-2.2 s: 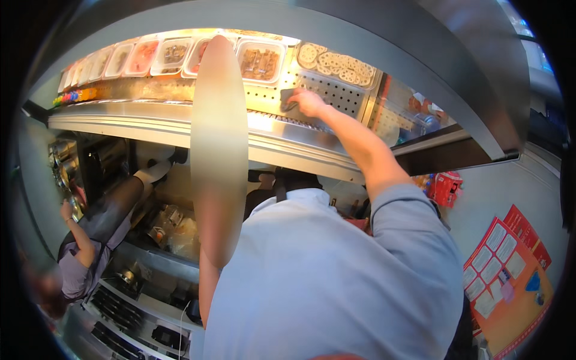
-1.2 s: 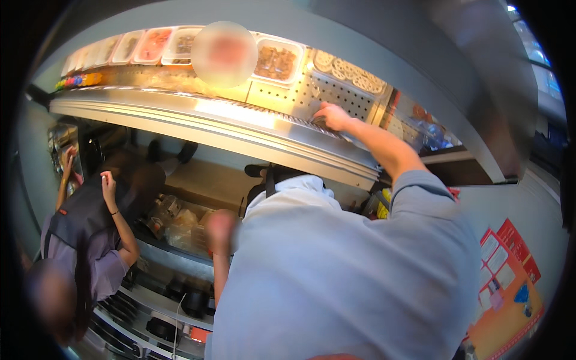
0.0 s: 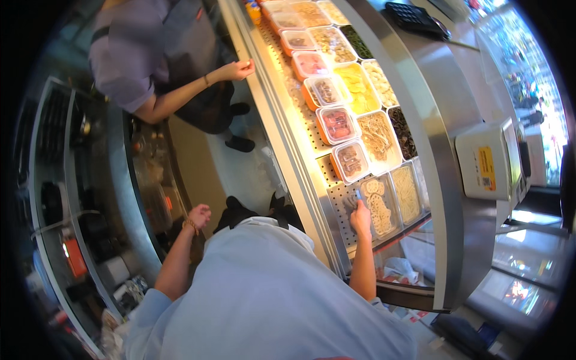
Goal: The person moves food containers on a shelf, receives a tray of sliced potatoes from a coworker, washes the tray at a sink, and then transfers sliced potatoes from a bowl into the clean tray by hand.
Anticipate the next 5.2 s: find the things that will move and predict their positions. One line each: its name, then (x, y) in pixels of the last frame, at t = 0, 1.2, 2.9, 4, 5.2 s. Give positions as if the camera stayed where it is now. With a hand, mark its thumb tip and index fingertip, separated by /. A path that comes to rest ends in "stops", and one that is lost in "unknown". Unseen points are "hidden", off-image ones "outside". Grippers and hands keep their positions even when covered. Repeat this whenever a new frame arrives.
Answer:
small grey cloth: (353, 202) (117, 216) (133, 220) (121, 201) (111, 200)
left hand: (210, 212)/(210, 207) (112, 217)/(115, 213) (176, 233)/(177, 232) (134, 200)/(122, 203) (112, 171)/(110, 173)
right hand: (357, 210)/(358, 203) (229, 192)/(236, 181) (252, 150)/(254, 147) (103, 151)/(101, 155) (120, 99)/(119, 96)

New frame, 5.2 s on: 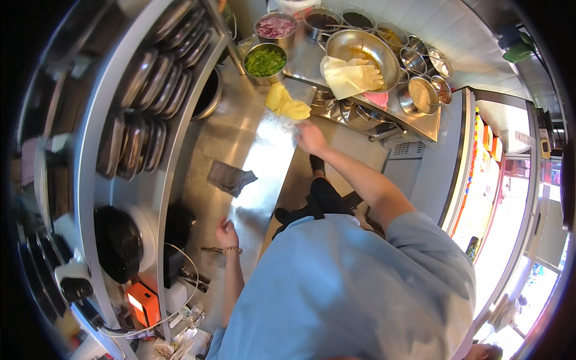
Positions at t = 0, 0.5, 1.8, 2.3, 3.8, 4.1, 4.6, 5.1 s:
yellow cloth: (286, 103) (286, 103) (259, 124) (254, 123) stops
left hand: (230, 222)/(223, 216) (321, 66)/(319, 63) (251, 119)/(248, 120) (259, 179)/(256, 175) (161, 174)/(159, 178) (160, 172)/(157, 178) (251, 239)/(253, 238) (204, 247)/(206, 244)
right hand: (294, 137)/(294, 127) (304, 137)/(299, 132) (334, 132)/(333, 130) (331, 141)/(330, 138) (209, 50)/(215, 49) (183, 14)/(192, 3) outside outside

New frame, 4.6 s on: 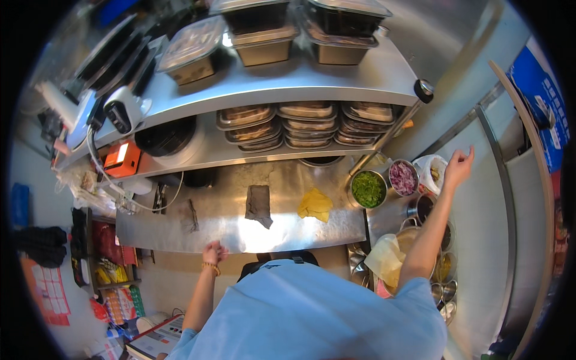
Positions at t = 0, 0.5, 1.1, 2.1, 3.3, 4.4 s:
black takeout box with clear lid: (192, 51) (192, 51) (192, 51) (202, 50) (250, 43) hidden
stack of two lidded takeout boxes: (258, 31) (258, 31) (259, 26) (275, 33) (275, 33) hidden
stack of two lidded takeout boxes: (344, 30) (344, 30) (353, 34) (352, 42) (352, 42) hidden
left hand: (217, 244)/(219, 245) (199, 215)/(202, 215) (256, 46)/(253, 49) (187, 60)/(179, 67) (207, 306)/(209, 305) (169, 321)/(171, 321)
right hand: (455, 151)/(463, 148) (398, 66)/(394, 62) (388, 58)/(381, 57) (325, 203)/(322, 202) (229, 251)/(230, 243) (135, 249)/(136, 246)

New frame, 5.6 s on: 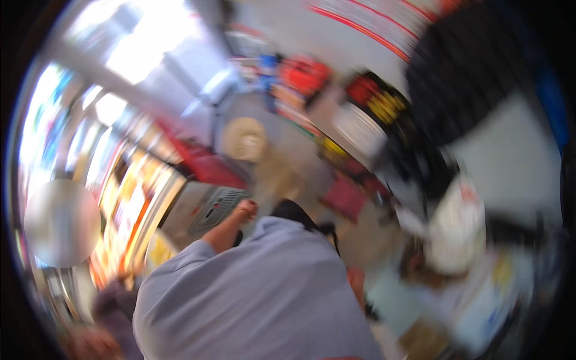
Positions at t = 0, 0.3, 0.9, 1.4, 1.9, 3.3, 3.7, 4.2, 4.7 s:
white plastic tray: (123, 249) (123, 249) (123, 249) (226, 168) (234, 151) (411, 233) (458, 247) (467, 283) (466, 311)
potato slices: (123, 249) (123, 249) (123, 249) (230, 163) (234, 151) (405, 237) (457, 251) (465, 286) (465, 313)
left hand: (258, 207)/(259, 207) (268, 192)/(270, 191) (302, 169)/(302, 166) (226, 190)/(219, 194) (221, 184)/(226, 184) (496, 205)/(485, 201) (504, 256)/(494, 255) (501, 272)/(496, 273) (496, 307)/(492, 305)
right hand: (346, 272)/(347, 275) (370, 226)/(370, 229) (383, 193)/(382, 192) (406, 245)/(408, 245) (394, 233)/(394, 233) (376, 290)/(374, 289) (415, 287)/(414, 285) (410, 309)/(409, 307) (405, 343)/(405, 342)

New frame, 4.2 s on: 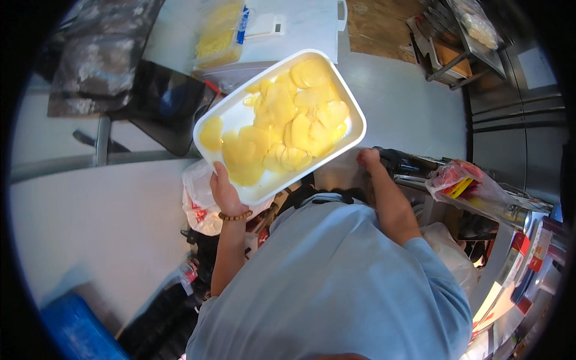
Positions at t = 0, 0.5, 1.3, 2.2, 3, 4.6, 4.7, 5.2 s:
white plastic tray: (280, 126) (317, 48) outside outside outside outside stops
potato slices: (284, 124) (329, 12) outside outside outside outside stops
left hand: (215, 166)/(226, 153) (266, 52)/(272, 53) outside outside outside outside stops
right hand: (359, 149)/(358, 152) (403, 102)/(401, 104) (435, 85)/(434, 86) outside outside (430, 4)/(431, 6) outside outside

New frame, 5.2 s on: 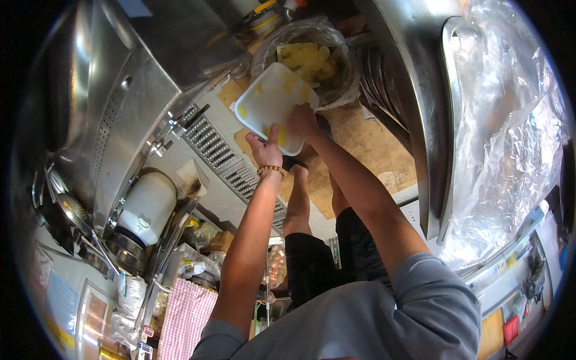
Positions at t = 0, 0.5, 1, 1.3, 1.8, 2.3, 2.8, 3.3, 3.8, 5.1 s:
white plastic tray: (276, 108) (279, 109) (282, 110) (289, 104) (282, 110) (285, 113) (278, 106) (287, 94) (295, 96) (285, 112)
left hand: (273, 125)/(262, 131) (270, 124)/(260, 126) (270, 127)/(259, 127) (270, 130)/(261, 124) (264, 125)/(259, 125) (269, 123)/(262, 127) (258, 118)/(255, 120) (267, 103)/(264, 108) (277, 104)/(270, 107) (265, 122)/(261, 127)
right hand: (294, 121)/(296, 120) (287, 111)/(284, 100) (270, 106)/(265, 103) (254, 115)/(242, 113) (286, 88)/(287, 80) (292, 84)/(292, 77) (284, 104)/(284, 105) (274, 123)/(272, 107) (295, 83)/(296, 75) (287, 90)/(284, 80)

